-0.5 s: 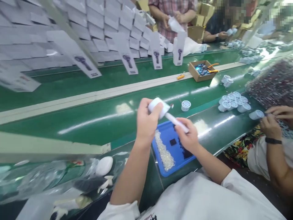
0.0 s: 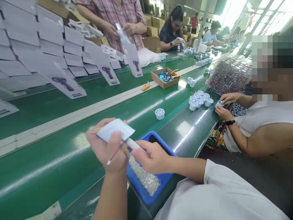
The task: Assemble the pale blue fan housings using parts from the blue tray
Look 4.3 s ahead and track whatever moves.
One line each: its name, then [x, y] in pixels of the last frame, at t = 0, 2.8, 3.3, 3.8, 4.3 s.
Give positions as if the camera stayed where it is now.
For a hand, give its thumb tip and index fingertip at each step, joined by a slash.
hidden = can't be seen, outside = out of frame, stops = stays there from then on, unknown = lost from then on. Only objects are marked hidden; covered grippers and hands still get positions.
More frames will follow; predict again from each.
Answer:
white pen-shaped screwdriver: [135, 146] [195, 123] [194, 123] [185, 123] [153, 137]
right hand: [129, 155]/[132, 157] [196, 122]/[194, 121] [193, 123]/[192, 122] [187, 124]/[189, 122] [169, 146]/[170, 140]

